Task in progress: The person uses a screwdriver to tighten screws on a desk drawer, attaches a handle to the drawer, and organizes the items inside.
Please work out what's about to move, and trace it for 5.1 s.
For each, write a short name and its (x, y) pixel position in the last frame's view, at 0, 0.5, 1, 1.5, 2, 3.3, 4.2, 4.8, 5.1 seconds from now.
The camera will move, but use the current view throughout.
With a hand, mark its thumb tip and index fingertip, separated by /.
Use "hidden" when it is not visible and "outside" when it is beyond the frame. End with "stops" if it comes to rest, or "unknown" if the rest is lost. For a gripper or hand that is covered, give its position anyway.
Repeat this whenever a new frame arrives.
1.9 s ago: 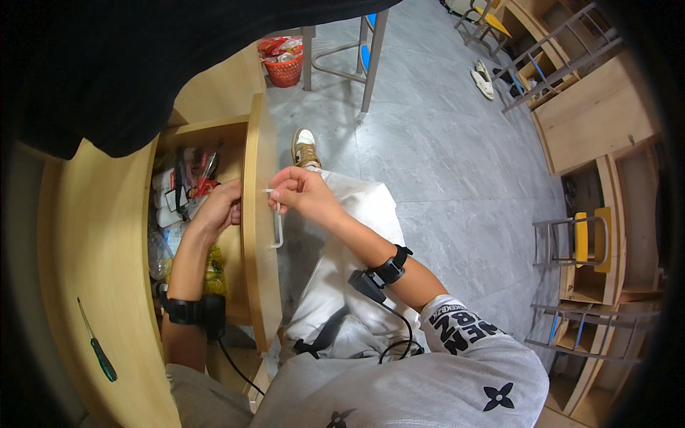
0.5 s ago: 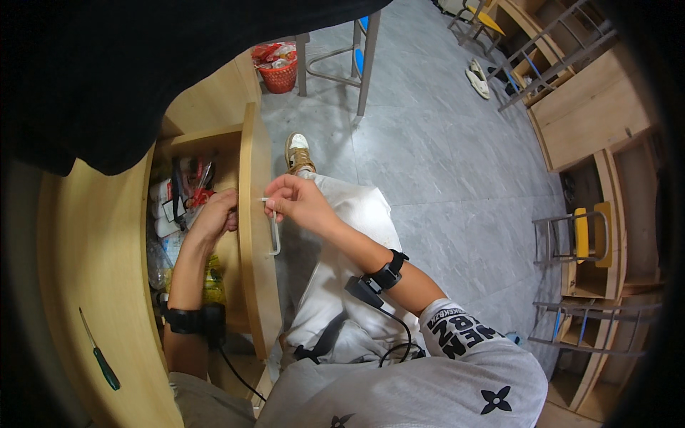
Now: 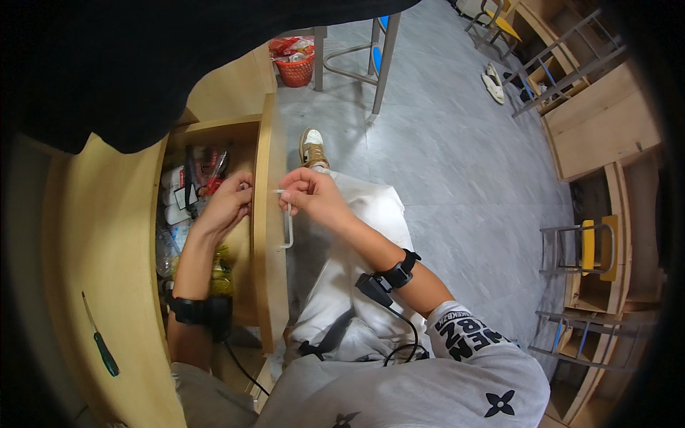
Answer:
left hand: (258, 183)/(262, 183) (261, 179)/(267, 191) (259, 194)/(259, 191) (253, 220)/(252, 229) (254, 240)/(249, 248) (253, 244)/(253, 248) (254, 240)/(253, 251) stops
right hand: (285, 191)/(283, 185) (286, 190)/(284, 184) (286, 193)/(285, 185) (289, 194)/(288, 216) (292, 234)/(290, 237) (289, 235)/(290, 241) (288, 237)/(295, 248) stops

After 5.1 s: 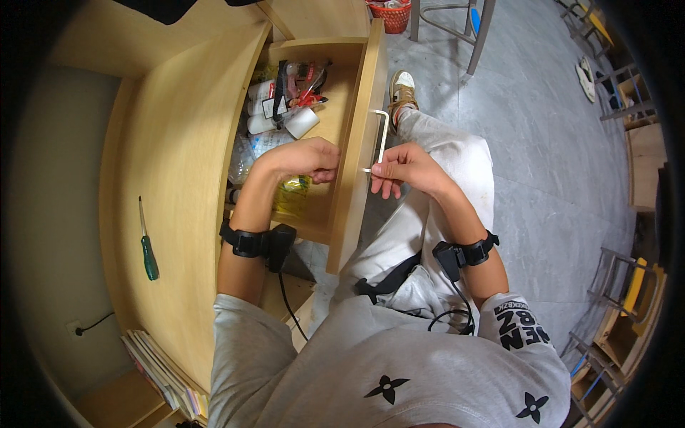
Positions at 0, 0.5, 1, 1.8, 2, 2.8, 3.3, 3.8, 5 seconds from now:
white drawer handle: (383, 141) (384, 141) (382, 140) (380, 139) (376, 139) (376, 138) (374, 141) (381, 140) (400, 121)
left hand: (338, 166)/(330, 174) (339, 162)/(334, 167) (338, 168)/(331, 172) (344, 162)/(340, 170) (339, 162)/(338, 164) (338, 163)/(348, 159) (338, 157)/(346, 162) (343, 157)/(350, 156) (364, 147)/(364, 162)

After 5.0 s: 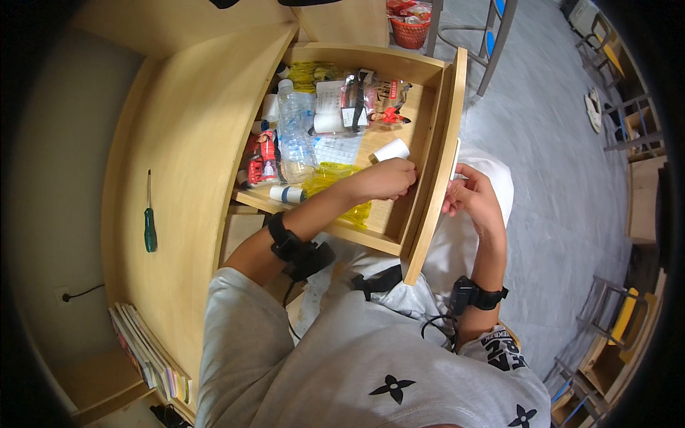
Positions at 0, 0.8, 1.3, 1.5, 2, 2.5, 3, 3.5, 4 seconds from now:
white drawer handle: (456, 160) (455, 160) (454, 160) (457, 162) (460, 164) (451, 159) (464, 165) (452, 178) hidden
green-handled screwdriver: (149, 213) (149, 213) (149, 213) (149, 213) (149, 213) (149, 213) (149, 213) (163, 189) (382, 79)
small white paper roll: (392, 152) (392, 152) (392, 152) (392, 152) (380, 128) (344, 110) (349, 116) stops
red and clear snack packet: (392, 104) (392, 104) (392, 104) (392, 104) (388, 103) (344, 78) (359, 95) stops
left hand: (416, 174)/(411, 187) (412, 181)/(410, 182) (411, 176)/(410, 181) (413, 176)/(409, 186) (399, 163)/(410, 154) (333, 113)/(347, 94) (209, 166)/(201, 145) (163, 200)/(162, 197) (377, 77)/(371, 66)
right hand: (448, 180)/(444, 172) (446, 180)/(443, 169) (446, 179)/(443, 168) (445, 179)/(443, 168) (447, 178)/(444, 168) (442, 179)/(439, 167) (462, 165)/(456, 166) (489, 142)/(484, 136) (380, 96)/(360, 62)

